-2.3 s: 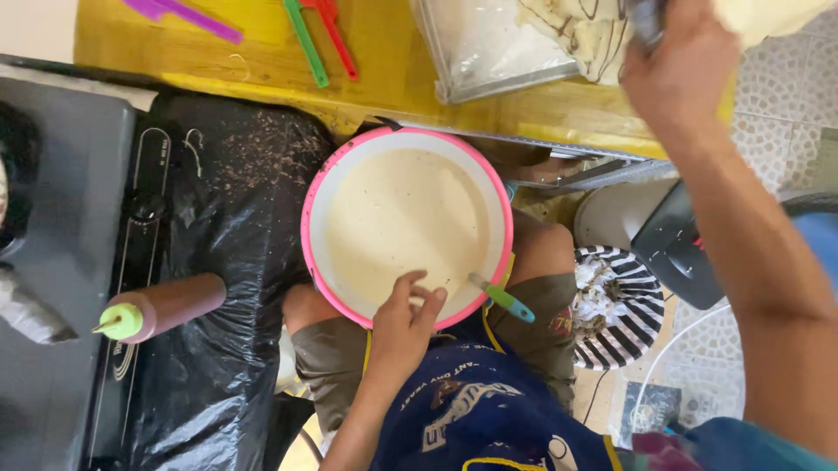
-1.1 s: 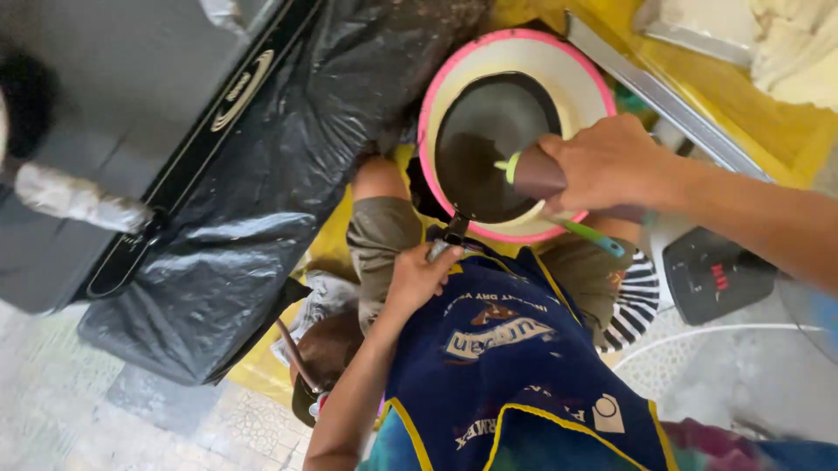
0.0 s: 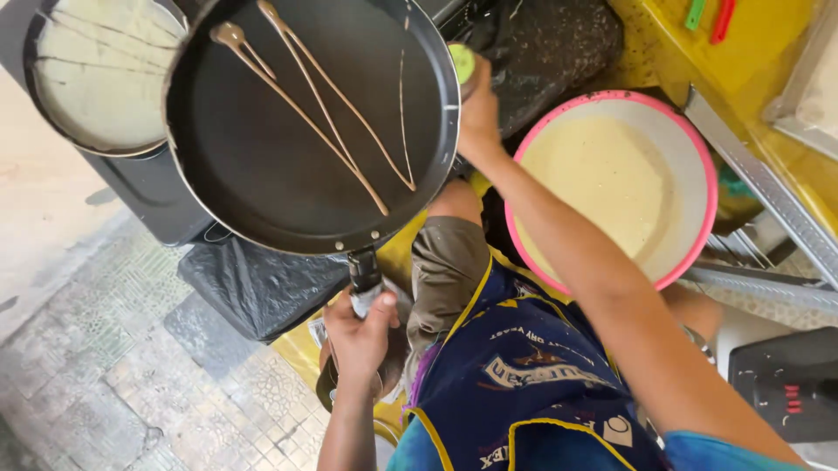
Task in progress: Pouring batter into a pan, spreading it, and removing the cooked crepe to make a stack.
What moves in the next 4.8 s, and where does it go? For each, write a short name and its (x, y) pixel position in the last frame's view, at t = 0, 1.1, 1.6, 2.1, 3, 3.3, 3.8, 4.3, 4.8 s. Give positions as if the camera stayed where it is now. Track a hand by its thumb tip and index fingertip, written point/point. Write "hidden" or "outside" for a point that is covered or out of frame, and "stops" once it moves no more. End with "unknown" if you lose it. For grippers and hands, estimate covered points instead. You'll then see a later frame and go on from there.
black frying pan with wrapped handle: (312, 120) (601, 179) (641, 171) (605, 162) (673, 218) (661, 204) (647, 184) (637, 170) (666, 184)
chocolate squeeze bottle with green cap: (461, 68) (440, 81) stops
ladle with green handle: hidden (741, 262) (704, 226) (734, 191) (717, 223) (771, 234) (720, 235) (753, 247) (808, 220)
left hand: (391, 292)/(390, 308) (519, 242)/(483, 235) (565, 216)/(543, 235) (537, 231)/(538, 252) (590, 271)/(567, 282) (571, 273)/(559, 288) (569, 251)/(543, 252) (548, 242)/(521, 243) (566, 249)/(545, 257)
right hand: (430, 101)/(469, 50) (814, 324)/(799, 294) (764, 310)/(771, 272) (774, 286)/(789, 249) (724, 310)/(753, 283) (762, 334)/(799, 306) (736, 315)/(757, 291) (743, 338)/(771, 315) (798, 328)/(823, 302)

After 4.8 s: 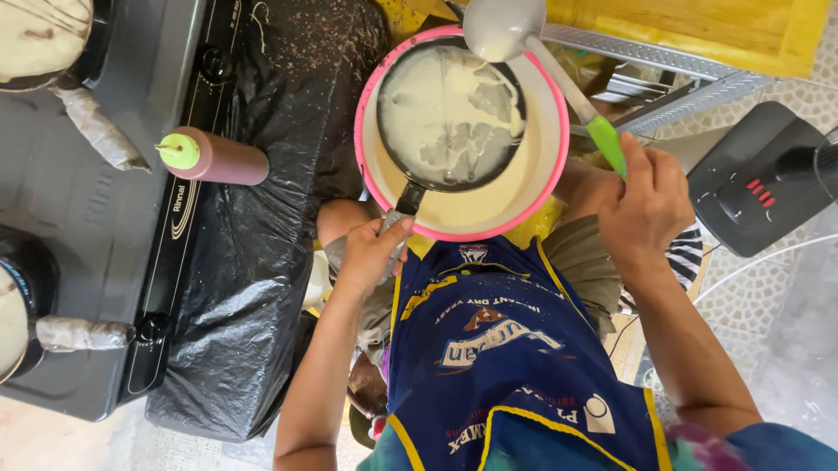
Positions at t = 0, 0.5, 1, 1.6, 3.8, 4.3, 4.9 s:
black frying pan with wrapped handle: (450, 115) (470, 140) (442, 124) (434, 128) (100, 146) stops
black frying pan with wrapped handle: (37, 34) (37, 34) (37, 34) (37, 34) outside outside (147, 292)
ladle with green handle: (557, 79) (536, 180) (513, 208) hidden (548, 216) stops
left hand: (411, 221)/(406, 236) (390, 236)/(366, 220) (400, 222)/(381, 218) (413, 227)/(421, 252) (253, 250)/(276, 266) (456, 200)/(412, 155) (297, 363)/(297, 371)
right hand: (627, 168)/(626, 136) (593, 220)/(576, 196) (560, 228)/(549, 207) (86, 154)/(116, 99) outside (452, 119)/(422, 167) (219, 163)/(210, 106)

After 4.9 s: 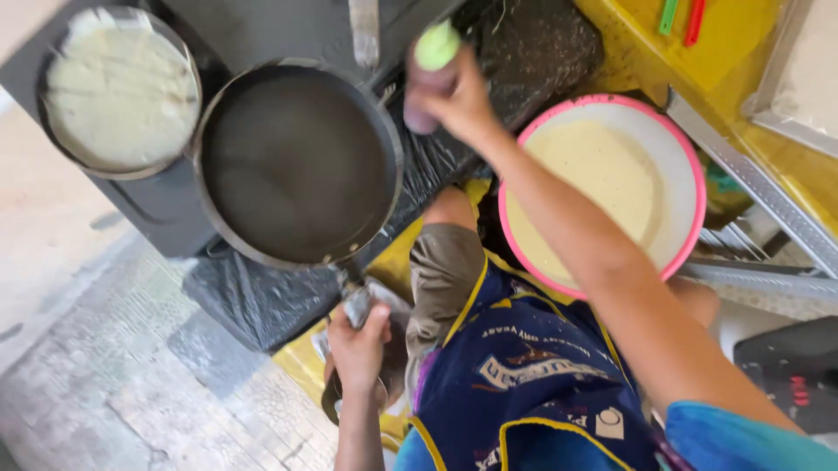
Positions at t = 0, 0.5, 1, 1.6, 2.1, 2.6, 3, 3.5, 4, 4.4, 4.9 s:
black frying pan with wrapped handle: (299, 165) (589, 216) (613, 215) (247, 141) (527, 169) (585, 175) (591, 154) (585, 137) (627, 143) (649, 209) (668, 201)
chocolate squeeze bottle with green cap: (431, 79) (660, 243) (708, 312) (432, 99) stops
ladle with green handle: (653, 304) (653, 304) (653, 304) (653, 304) (618, 282) (739, 248) (714, 233) (735, 175) (716, 228) (719, 221) (747, 233)
left hand: (385, 306)/(379, 313) (527, 296)/(510, 315) (544, 296)/(529, 316) (384, 314)/(391, 318) (481, 288)/(464, 301) (512, 242)/(479, 243) (528, 214)/(500, 229) (525, 211)/(521, 234) (576, 242)/(572, 261) (590, 253)/(569, 271) (578, 272)/(564, 284)
right hand: (421, 92)/(452, 41) (623, 261)/(661, 220) (657, 303)/(691, 278) (412, 127)/(453, 68) (626, 296)/(636, 285) (790, 291)/(781, 287) (747, 287)/(756, 255) (751, 251)/(771, 221) (751, 311)/(762, 279) (730, 300)/(755, 273) (760, 320)/(784, 293)

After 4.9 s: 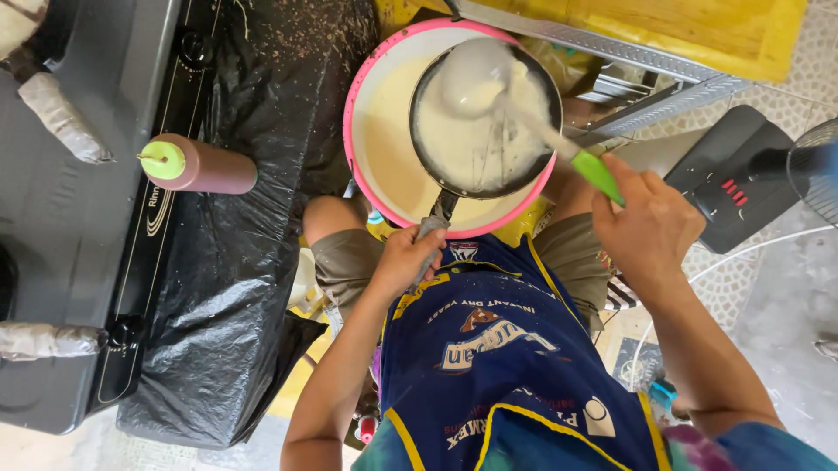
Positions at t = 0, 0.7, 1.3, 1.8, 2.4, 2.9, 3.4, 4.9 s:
black frying pan with wrapped handle: (486, 119) (464, 146) (447, 129) (428, 138) (22, 267) outside hidden hidden
black frying pan with wrapped handle: (47, 340) (47, 340) (47, 340) (47, 340) outside (368, 37) outside outside
ladle with green handle: (534, 126) (536, 189) (509, 206) hidden hidden (535, 218) stops
thin crepe with chocolate lines: hidden hidden outside outside (138, 185) (365, 39) hidden outside
left hand: (443, 231)/(440, 247) (378, 240)/(360, 229) (381, 234)/(377, 240) (409, 239)/(396, 224) (115, 352)/(147, 346) (12, 396)/(62, 354) (271, 314)/(301, 317) (539, 89)/(518, 60)
right hand: (607, 189)/(612, 153) (569, 212)/(570, 194) (535, 221)/(537, 207) (194, 301)/(198, 289) outside (518, 178)/(466, 168) (727, 24)/outside outside

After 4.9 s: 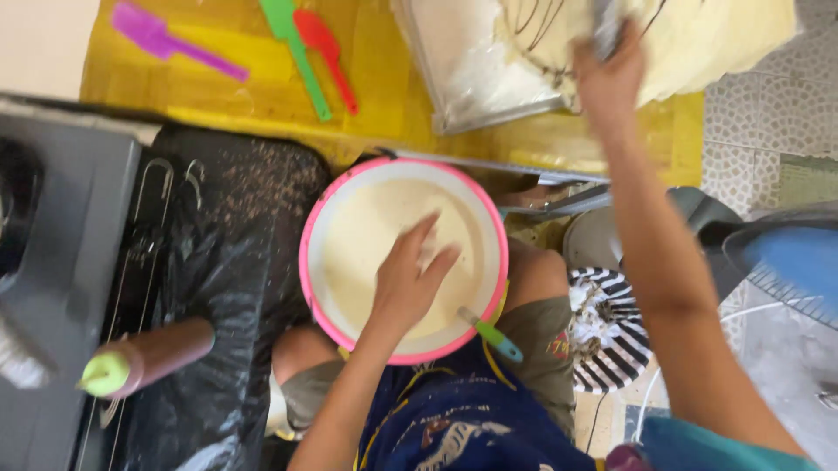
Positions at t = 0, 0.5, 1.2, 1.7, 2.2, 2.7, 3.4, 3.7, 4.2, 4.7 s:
black frying pan with wrapped handle: (606, 24) outside outside outside (314, 78) outside (187, 387) (372, 322) (385, 312) (85, 442)
chocolate squeeze bottle with green cap: (148, 357) (148, 357) (148, 357) (148, 357) (148, 357) (148, 357) (263, 291) (424, 322) (491, 368) (239, 290)
thin crepe with chocolate lines: (550, 33) (550, 33) (562, 15) (583, 33) (619, 15) hidden hidden hidden hidden hidden
left hand: (451, 247)/(433, 213) (533, 14)/(519, 23) outside outside unknown
right hand: (579, 41)/(593, 34) outside/(599, 4) outside outside outside (414, 252)/(404, 242) (243, 303)/(248, 245) (417, 356)/(424, 303) (452, 383)/(469, 322) (236, 324)/(244, 263)

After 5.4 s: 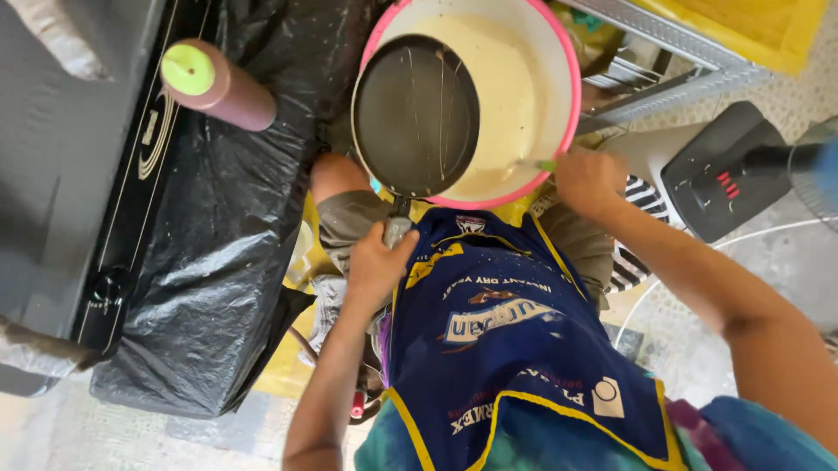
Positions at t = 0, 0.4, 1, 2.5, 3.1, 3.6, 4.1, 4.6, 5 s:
black frying pan with wrapped handle: (59, 37) (59, 37) (59, 37) (59, 37) (59, 37) (59, 37) (59, 37) (59, 37) outside
black frying pan with wrapped handle: (415, 116) (442, 91) (433, 63) (512, 91) (491, 86) (474, 95) (436, 73) (434, 107) (421, 60)
ladle with green handle: (534, 165) (593, 106) (526, 77) (582, 75) (563, 135) (535, 167) (530, 187) hidden hidden
left hand: (417, 232)/(395, 246) (401, 193)/(372, 198) (410, 149)/(402, 171) (476, 189)/(463, 199) (408, 163)/(393, 173) (383, 180)/(390, 186) (427, 181)/(412, 194) (444, 211)/(432, 230) (405, 186)/(398, 210)
right hand: (569, 168)/(573, 177) (675, 122)/(663, 122) (612, 125)/(605, 88) (630, 151)/(641, 117) (614, 173)/(609, 152) (572, 184)/(563, 174) (502, 149)/(507, 132) (109, 83)/(160, 44) outside

